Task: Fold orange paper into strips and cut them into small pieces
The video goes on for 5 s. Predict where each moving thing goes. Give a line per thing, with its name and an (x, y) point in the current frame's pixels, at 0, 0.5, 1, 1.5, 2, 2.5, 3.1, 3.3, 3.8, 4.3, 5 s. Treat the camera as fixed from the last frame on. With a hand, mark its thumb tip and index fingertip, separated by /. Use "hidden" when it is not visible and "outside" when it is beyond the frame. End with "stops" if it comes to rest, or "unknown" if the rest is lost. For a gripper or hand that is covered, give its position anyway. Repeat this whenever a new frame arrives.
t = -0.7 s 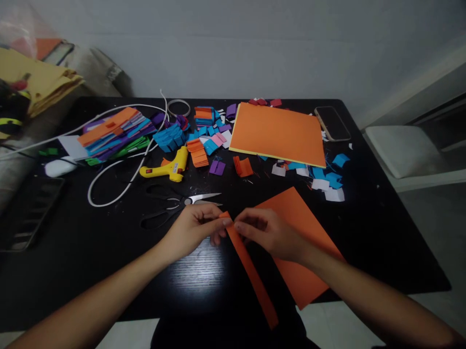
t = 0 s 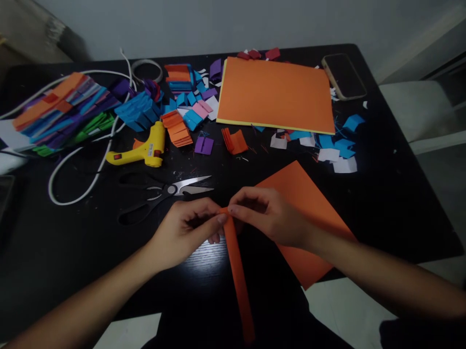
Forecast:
orange paper strip: (237, 271) (235, 274) (235, 274) (238, 267) (248, 274) (245, 271) (246, 260) (248, 255) (255, 256) (218, 218) (211, 221)
left hand: (225, 216)/(225, 230) (226, 216)/(223, 233) (228, 216)/(225, 231) (229, 218)/(226, 231) (222, 221)/(229, 218) (218, 211)/(222, 213) (218, 209)/(217, 219) (214, 207)/(215, 216) (224, 211)/(222, 219) (195, 213)/(199, 210) (189, 226)/(200, 220)
right hand: (223, 215)/(229, 214) (224, 214)/(228, 216) (226, 212)/(230, 217) (225, 216)/(230, 219) (225, 221)/(232, 221) (224, 219)/(229, 219) (221, 219)/(226, 228) (222, 219)/(220, 225) (217, 231)/(220, 234) (227, 227)/(231, 233) (233, 226)/(221, 225)

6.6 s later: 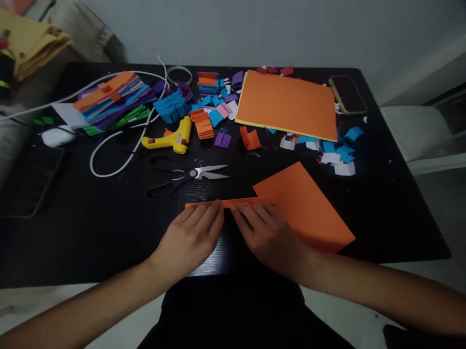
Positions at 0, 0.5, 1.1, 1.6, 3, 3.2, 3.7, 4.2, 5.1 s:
orange paper strip: (230, 204) (230, 204) (231, 204) (230, 203) (233, 202) (230, 204) (225, 203) (233, 196) (238, 192)
left hand: (215, 220)/(223, 209) (210, 227)/(221, 208) (222, 223)/(227, 201) (228, 225)/(229, 201) (216, 231)/(204, 200) (205, 231)/(193, 202) (207, 231)/(193, 202) (224, 199)/(214, 197) (245, 183)/(243, 189)
right hand: (242, 217)/(233, 207) (235, 224)/(230, 202) (240, 224)/(243, 202) (261, 215)/(256, 203) (262, 220)/(271, 199) (261, 220)/(270, 200) (221, 243)/(225, 208) (265, 204)/(254, 193) (244, 181)/(247, 184)

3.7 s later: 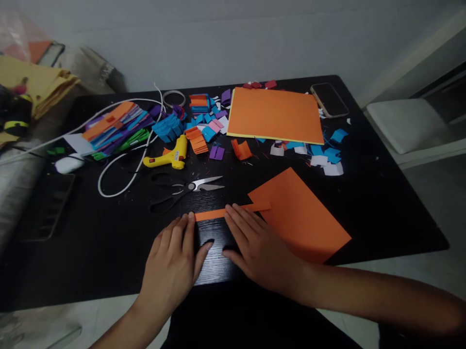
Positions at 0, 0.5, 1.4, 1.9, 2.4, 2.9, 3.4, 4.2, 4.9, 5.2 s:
orange paper strip: (224, 212) (230, 205) (232, 201) (232, 207) (233, 216) (228, 221) (224, 221) (240, 197) (252, 174) (262, 162)
left hand: (208, 241)/(193, 214) (221, 209)/(212, 207) (239, 192)/(237, 198) (240, 196)/(237, 203) (238, 200)/(235, 206) (237, 201)/(233, 208) (236, 200)/(233, 208) (237, 198)/(231, 207) (235, 191)/(232, 196) (227, 189)/(225, 194)
right hand: (222, 251)/(223, 216) (261, 210)/(249, 200) (236, 191)/(240, 193) (238, 192)/(240, 197) (237, 198)/(239, 195) (245, 181)/(248, 185) (248, 177)/(250, 182) (256, 166)/(258, 171) (247, 178)/(247, 181) (261, 160)/(260, 163)

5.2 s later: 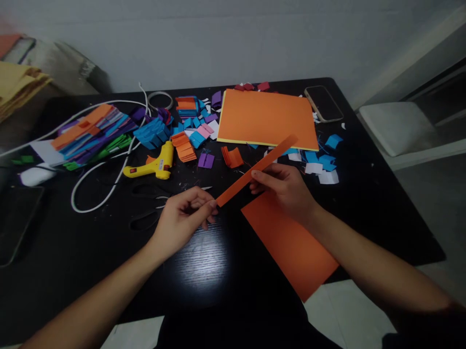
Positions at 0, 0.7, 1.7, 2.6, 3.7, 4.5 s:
orange paper strip: (253, 173) (236, 201) (235, 202) (233, 222) (231, 202) (230, 211)
left hand: (216, 202)/(214, 207) (225, 211)/(223, 218) (224, 211)/(221, 218) (194, 215)/(196, 230) (226, 213)/(225, 205) (233, 213)/(226, 200)
right hand: (252, 171)/(252, 173) (230, 200)/(235, 202) (261, 165)/(263, 166) (248, 176)/(252, 182) (235, 202)/(233, 189) (233, 199)/(236, 197)

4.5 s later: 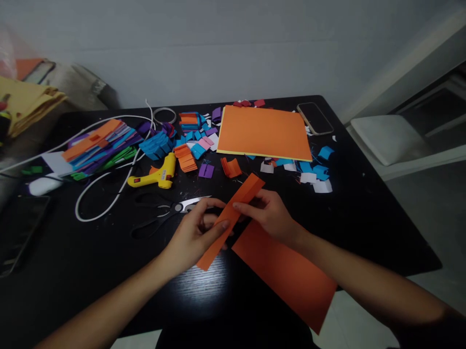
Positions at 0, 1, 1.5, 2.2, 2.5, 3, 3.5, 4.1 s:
orange paper strip: (229, 219) (229, 252) (232, 216) (230, 209) (227, 216) (226, 215) (225, 217) (220, 219)
left hand: (232, 221)/(226, 208) (228, 249)/(245, 229) (215, 233)/(230, 195) (216, 229)/(230, 195) (224, 245)/(231, 196) (226, 236)/(227, 187) (228, 246)/(234, 197) (223, 243)/(226, 189)
right hand: (232, 207)/(235, 205) (236, 222)/(222, 205) (229, 227)/(221, 214) (233, 209)/(236, 215) (228, 221)/(241, 231) (228, 221)/(235, 229) (229, 223)/(233, 232) (225, 228)/(234, 237)

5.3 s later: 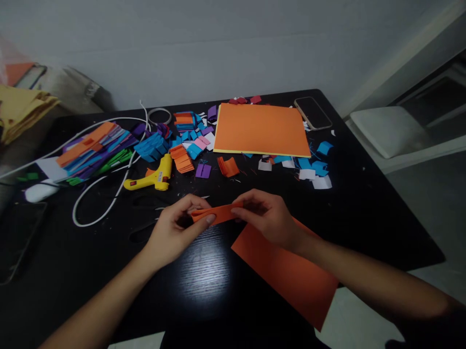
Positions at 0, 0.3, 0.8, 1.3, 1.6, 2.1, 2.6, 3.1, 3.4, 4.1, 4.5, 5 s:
orange paper strip: (217, 214) (218, 214) (219, 213) (218, 214) (218, 214) (218, 216) (218, 216) (221, 228) (218, 225) (229, 234) (228, 235) (226, 228)
left hand: (216, 216)/(211, 213) (216, 214)/(213, 214) (213, 215)/(211, 210) (210, 213)/(211, 210) (212, 217)/(214, 207) (212, 215)/(212, 208) (212, 215)/(212, 207) (218, 221)/(219, 216) (217, 219)/(214, 210) (220, 220)/(221, 213) (222, 219)/(222, 214) (216, 215)/(217, 217)
right hand: (230, 212)/(232, 206) (232, 209)/(232, 206) (233, 208)/(232, 206) (233, 209)/(233, 206) (232, 210)/(232, 206) (232, 208)/(233, 205) (233, 209)/(233, 204) (227, 219)/(228, 211) (230, 215)/(232, 207) (228, 220)/(230, 213) (228, 220)/(228, 214) (225, 225)/(228, 221)

